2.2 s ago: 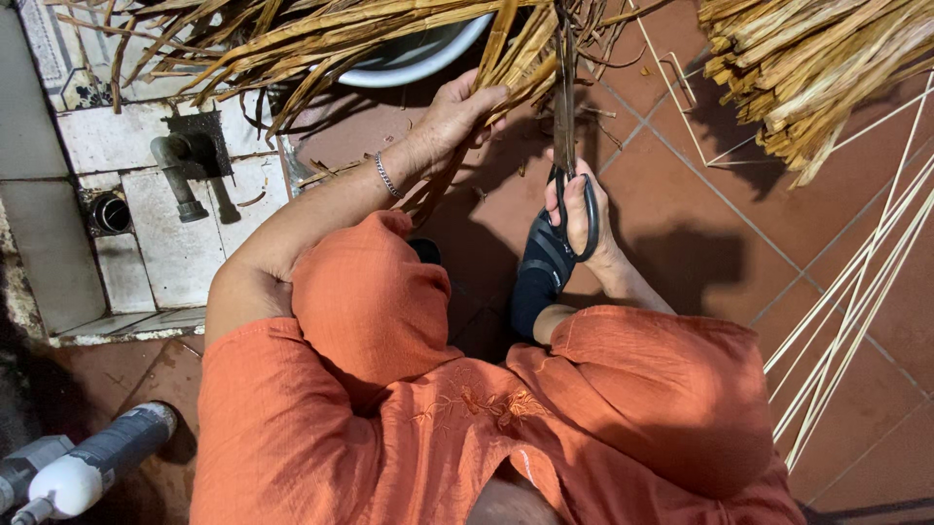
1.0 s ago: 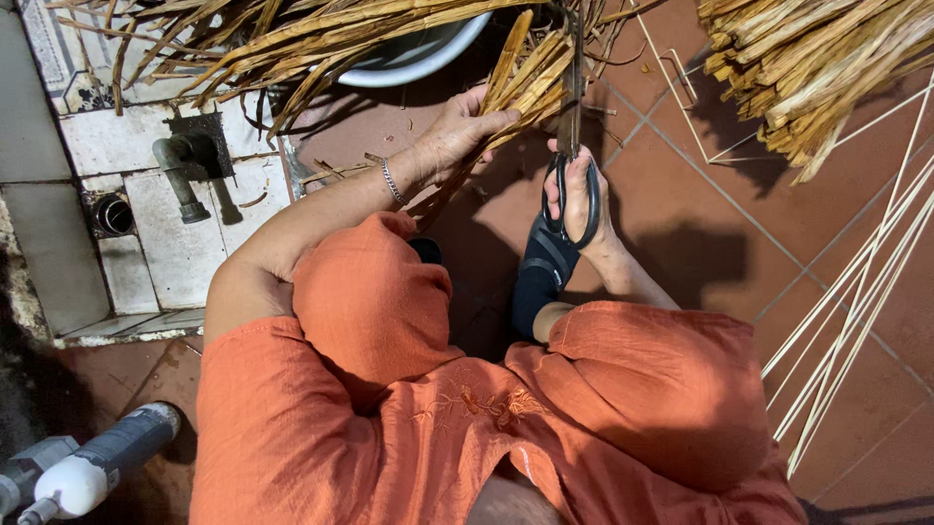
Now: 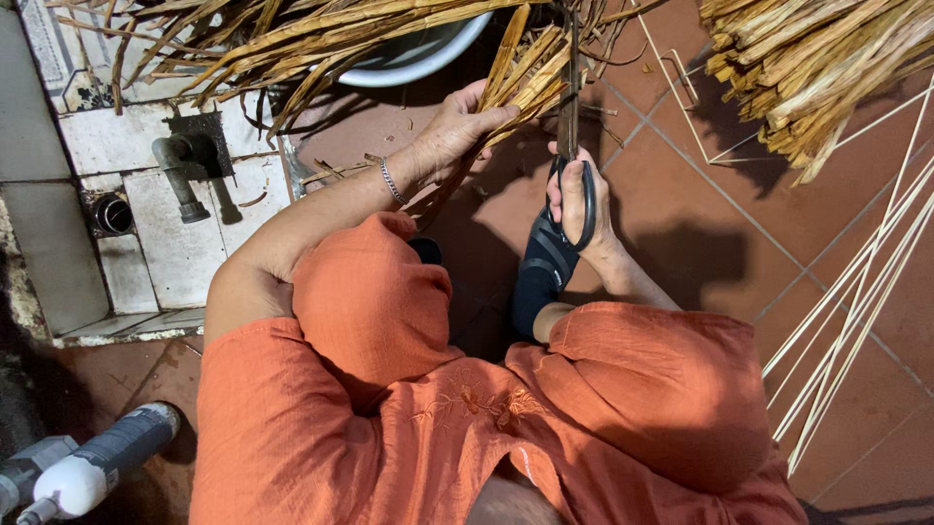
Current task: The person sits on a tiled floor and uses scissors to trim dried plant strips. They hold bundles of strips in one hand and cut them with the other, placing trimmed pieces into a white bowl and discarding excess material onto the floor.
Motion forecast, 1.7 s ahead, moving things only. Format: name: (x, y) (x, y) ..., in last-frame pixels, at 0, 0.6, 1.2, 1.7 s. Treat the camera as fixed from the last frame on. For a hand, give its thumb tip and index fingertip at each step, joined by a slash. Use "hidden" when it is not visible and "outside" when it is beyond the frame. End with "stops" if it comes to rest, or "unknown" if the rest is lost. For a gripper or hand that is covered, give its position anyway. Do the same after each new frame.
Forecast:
large black-handled scissors: (569, 141) (594, 149) (570, 150) (564, 148)
left hand: (514, 110)/(516, 99) (511, 96)/(519, 95) (513, 94)/(521, 83) (508, 88)/(503, 117)
right hand: (578, 163)/(551, 148) (598, 186)/(576, 141) (576, 172)/(561, 142) (577, 169)/(554, 143)

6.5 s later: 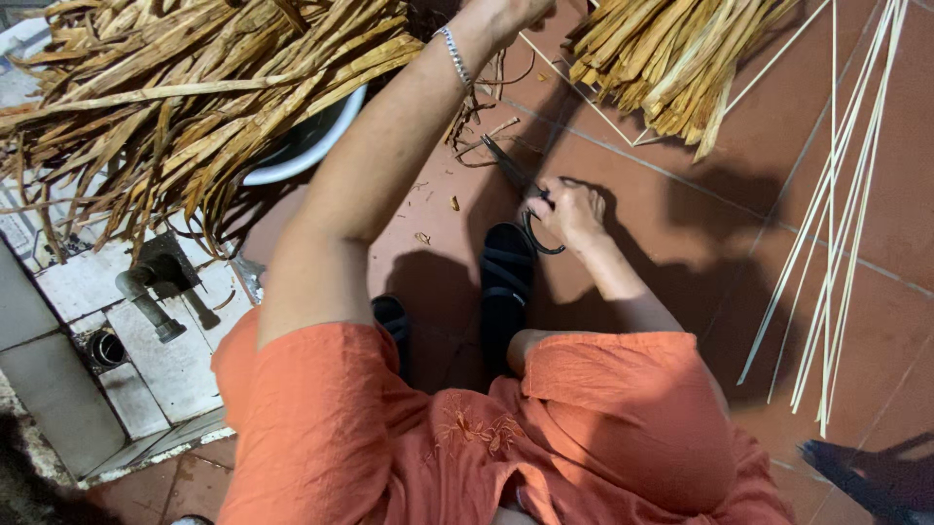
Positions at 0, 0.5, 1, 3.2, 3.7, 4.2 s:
large black-handled scissors: (528, 193) (516, 212) stops
bundle of dried plant strips: hidden outside outside (372, 122) (387, 95) (355, 127)
left hand: outside/(562, 4) (528, 12)/(529, 17) (422, 31)/(431, 39) (326, 23)/(324, 33) unknown
right hand: (527, 200)/(537, 176) outside unknown

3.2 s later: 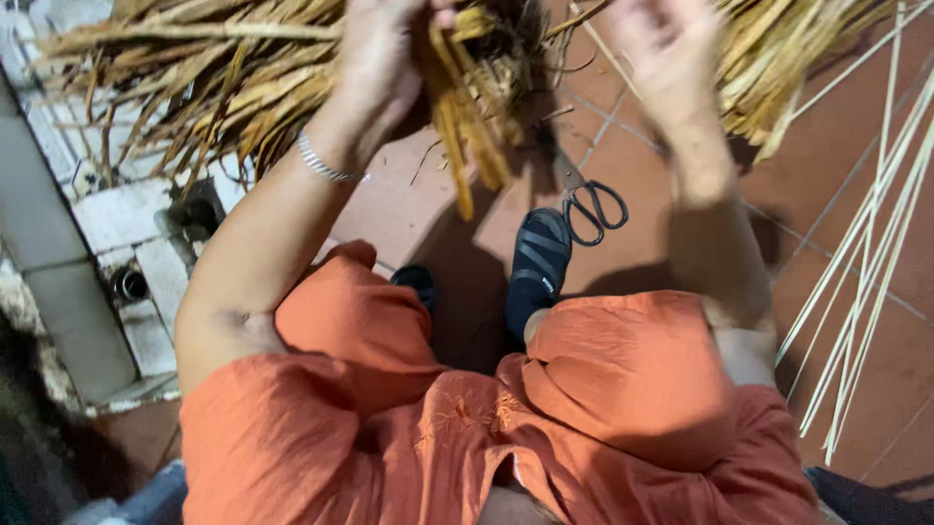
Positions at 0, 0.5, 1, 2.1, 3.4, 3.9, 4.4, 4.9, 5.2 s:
large black-handled scissors: (575, 184) (575, 184) (575, 184) (570, 178) (569, 149) (531, 155) (527, 152) (529, 145) (543, 129)
bundle of dried plant strips: (455, 88) (467, 66) (428, 95) (344, 88) (375, 109) (380, 124) (384, 124) (394, 128) (393, 138)
right hand: (587, 41)/(580, 12) (500, 148)/(499, 133) (466, 218)/(469, 202) (585, 204)/(597, 178) (592, 179)/(566, 132) (533, 187)/(544, 131) (539, 178)/(532, 147) (593, 148)/(512, 151) (577, 145)/(531, 128)

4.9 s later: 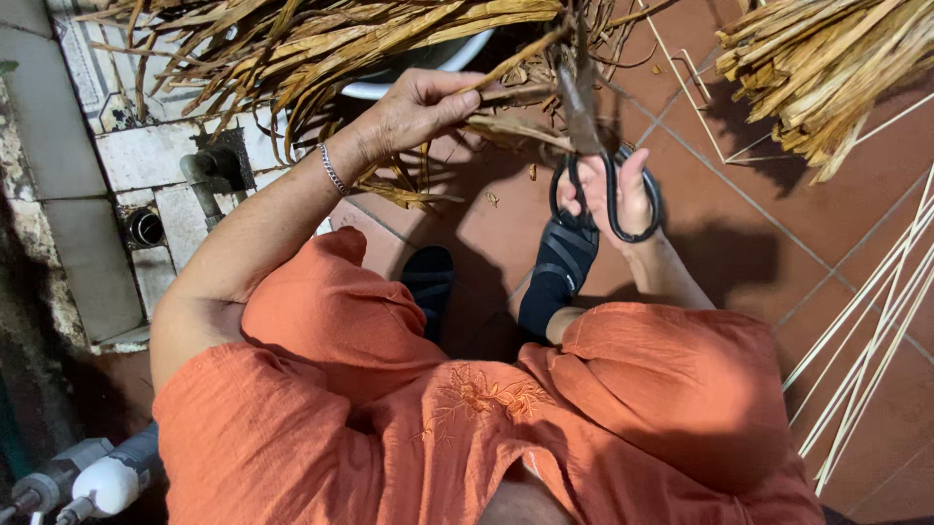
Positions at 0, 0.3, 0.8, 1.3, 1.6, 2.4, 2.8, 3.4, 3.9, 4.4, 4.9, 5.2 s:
large black-handled scissors: (588, 143) (604, 129) (630, 143) (583, 175) (579, 167) (583, 170) (595, 148) (609, 158) (586, 176) (572, 173) (590, 164) (592, 149)
bundle of dried plant strips: (445, 108) (441, 118) (416, 109) (403, 101) (410, 106) (402, 108) (403, 119) (390, 107) (392, 103) (406, 106) stops
left hand: (472, 101)/(494, 88) (468, 111)/(483, 103) (463, 108)/(456, 86) (444, 77)/(438, 86) (451, 95)/(440, 104) (437, 90)/(432, 101) (439, 104)/(431, 115) (436, 79)/(433, 82) (428, 61)/(441, 65) (433, 43)/(449, 53) (435, 49)/(449, 60) (432, 59)/(448, 70)
right hand: (648, 154)/(559, 147) (632, 150)/(582, 126) (653, 164)/(609, 133) (621, 197)/(569, 173) (618, 186)/(561, 162) (631, 181)/(561, 167) (635, 160)/(569, 145) (637, 168)/(588, 157) (619, 198)/(573, 183) (595, 204)/(563, 164) (601, 185)/(572, 168) (637, 165)/(568, 146)

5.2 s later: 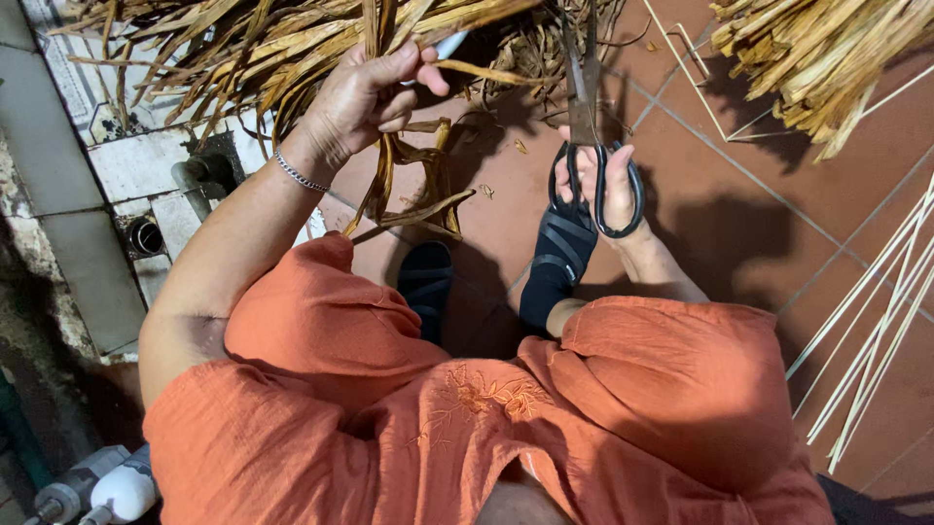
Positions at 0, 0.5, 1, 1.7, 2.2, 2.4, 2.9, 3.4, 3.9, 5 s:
large black-handled scissors: (585, 131) (608, 122) (604, 149) (600, 211) (600, 211) (600, 211) (600, 211) (600, 211) (598, 149) (547, 123)
bundle of dried plant strips: (385, 99) (383, 102) (385, 115) (481, 108) (410, 116) (430, 143) (484, 133) (454, 98) (446, 95) (460, 98)
left hand: (410, 47)/(428, 56) (415, 58)/(432, 70) (424, 42)/(438, 56) (489, 50)/(496, 60) (223, 67)/(242, 60) (268, 179)/(309, 178) (485, 171)/(490, 56) (482, 80)/(483, 73) (477, 82)/(476, 67) (487, 91)/(492, 72)
right hand: (634, 146)/(561, 130) (633, 135)/(584, 122) (589, 164)/(612, 138) (475, 204)/(483, 88) (540, 131)/(535, 109) (550, 108)/(542, 102) (492, 119)/(479, 104) (585, 133)/(600, 113) (607, 176)/(617, 145) (582, 142)/(551, 114)

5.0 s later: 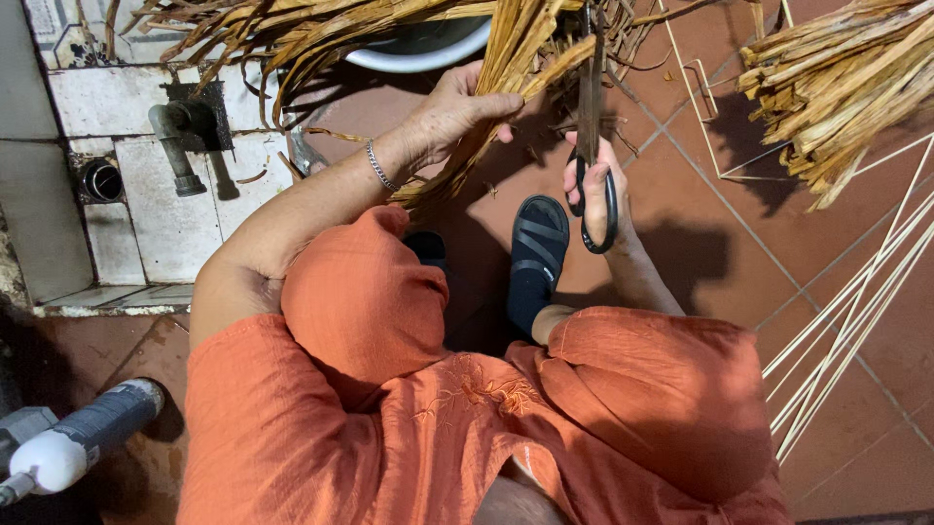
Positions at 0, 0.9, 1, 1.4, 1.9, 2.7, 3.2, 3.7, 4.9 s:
large black-handled scissors: (590, 149) (585, 160) (579, 160) (574, 161) (575, 155) (594, 150) (586, 151) (588, 149) (592, 145)
bundle of dried plant strips: (489, 102) (484, 101) (484, 101) (488, 105) (493, 113) (497, 118) (492, 113) (493, 113) (516, 117)
left hand: (517, 101)/(523, 83) (512, 88)/(517, 73) (514, 86)/(519, 76) (514, 88)/(521, 77) (520, 103)/(527, 80) (518, 124)/(522, 98) (516, 97)/(524, 78) (518, 96)/(527, 106) (526, 136)/(538, 100)
right hand: (605, 168)/(573, 135) (594, 192)/(567, 151) (590, 188)/(560, 153) (578, 184)/(558, 149) (581, 177)/(558, 152) (604, 173)/(570, 143) (599, 175)/(570, 136) (592, 171)/(566, 144) (599, 166)/(570, 131)

